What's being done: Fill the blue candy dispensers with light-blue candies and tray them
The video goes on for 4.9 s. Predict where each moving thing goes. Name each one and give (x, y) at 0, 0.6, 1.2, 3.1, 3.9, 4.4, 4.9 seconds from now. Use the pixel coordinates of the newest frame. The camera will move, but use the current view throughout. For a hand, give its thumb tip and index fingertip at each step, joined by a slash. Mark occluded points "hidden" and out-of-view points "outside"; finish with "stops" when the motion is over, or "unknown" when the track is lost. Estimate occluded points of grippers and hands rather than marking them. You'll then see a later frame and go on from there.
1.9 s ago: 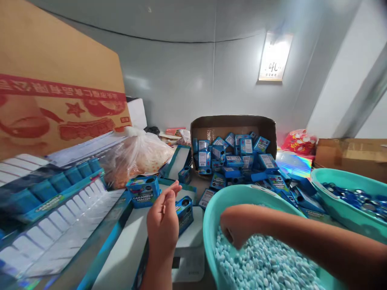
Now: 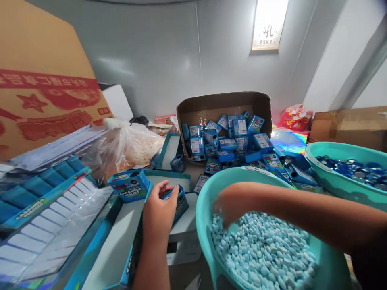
left hand: (176, 185)/(169, 182) (154, 185)/(151, 179) (156, 183)/(159, 180) (140, 188)/(155, 180) (159, 183)/(171, 180) (162, 196)/(160, 180) (161, 190)/(160, 178)

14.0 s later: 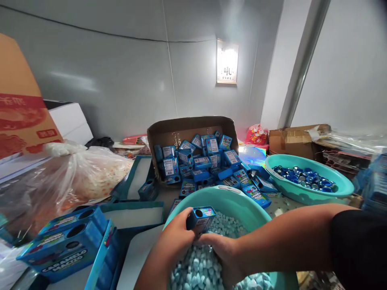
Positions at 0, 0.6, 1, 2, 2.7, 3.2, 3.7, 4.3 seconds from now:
blue candy dispenser: (201, 220) (194, 225) (202, 232) (199, 228) (194, 226) (196, 224) (197, 222) (194, 225)
handful of light-blue candies: hidden hidden (200, 200) (200, 212) hidden hidden hidden hidden
left hand: (201, 226)/(202, 218) (200, 231)/(197, 219) (199, 239)/(203, 220) (205, 234)/(205, 215) (203, 229)/(204, 215) (204, 227)/(202, 213) (204, 228)/(203, 210) (202, 223)/(197, 207)

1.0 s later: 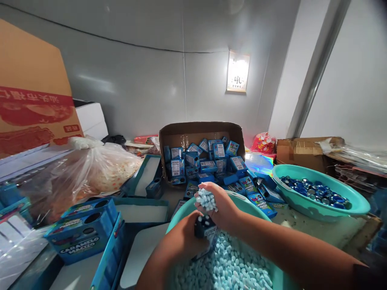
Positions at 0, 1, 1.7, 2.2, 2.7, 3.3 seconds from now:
blue candy dispenser: (206, 234) (202, 230) (198, 228) stops
handful of light-blue candies: (206, 201) (206, 212) hidden hidden hidden hidden
left hand: (202, 241)/(206, 223) (208, 237)/(208, 218) (206, 231)/(207, 218) (208, 230)/(206, 216) (208, 230)/(207, 213) (206, 225)/(201, 209)
right hand: (201, 183)/(201, 186) (203, 184)/(197, 201) (201, 212)/(201, 218) (201, 205)/(203, 212) (212, 211)/(212, 217) (199, 211)/(198, 209)

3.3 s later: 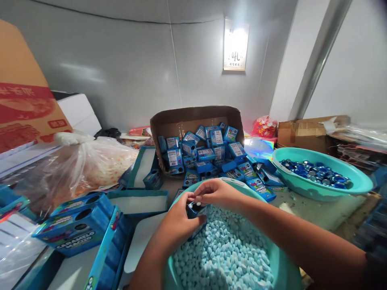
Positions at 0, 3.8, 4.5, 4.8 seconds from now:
blue candy dispenser: (196, 214) (204, 219) stops
handful of light-blue candies: hidden (205, 191) (204, 196) (200, 201)
left hand: (204, 213)/(199, 198) (206, 221)/(209, 201) (206, 217)/(208, 199) (201, 215)/(202, 195)
right hand: (195, 201)/(194, 199) (201, 172)/(198, 177) (199, 175)/(193, 184) (199, 173)/(190, 186)

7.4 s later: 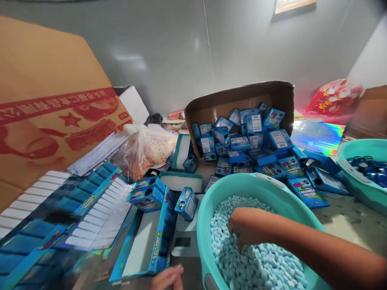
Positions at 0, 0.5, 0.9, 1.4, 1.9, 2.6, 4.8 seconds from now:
blue candy dispenser: (187, 204) (187, 204) (187, 204) (191, 197) (207, 193) (193, 191) (185, 208)

